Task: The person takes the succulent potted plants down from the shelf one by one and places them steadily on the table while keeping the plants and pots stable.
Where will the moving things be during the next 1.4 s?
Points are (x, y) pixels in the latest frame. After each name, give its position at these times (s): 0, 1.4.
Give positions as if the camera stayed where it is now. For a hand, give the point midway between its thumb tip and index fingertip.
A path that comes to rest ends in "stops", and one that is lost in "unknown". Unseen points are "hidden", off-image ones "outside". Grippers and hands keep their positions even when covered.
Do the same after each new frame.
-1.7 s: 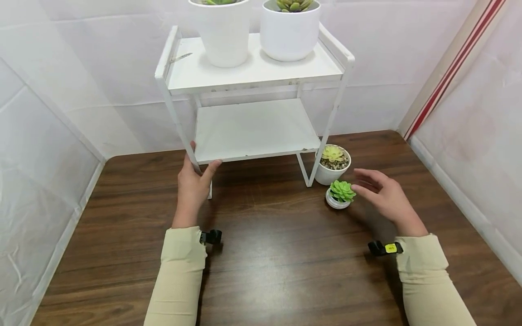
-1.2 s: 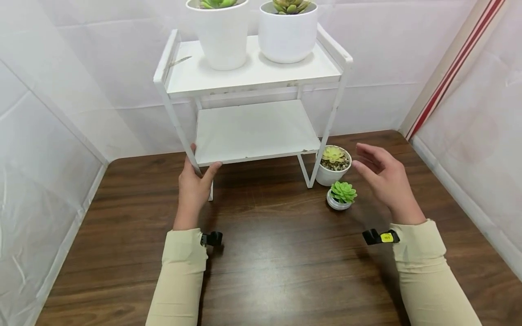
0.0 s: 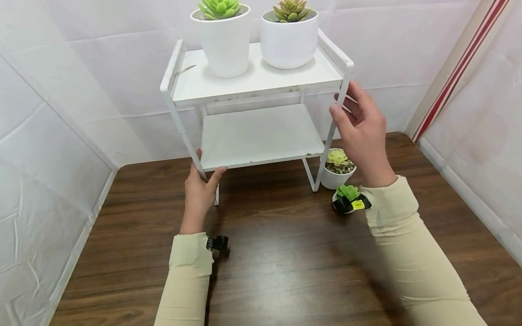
right hand: (336, 95) (325, 73)

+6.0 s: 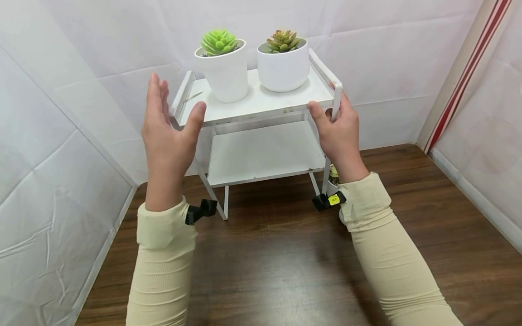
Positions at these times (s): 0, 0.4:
left hand: (184, 91) (192, 84)

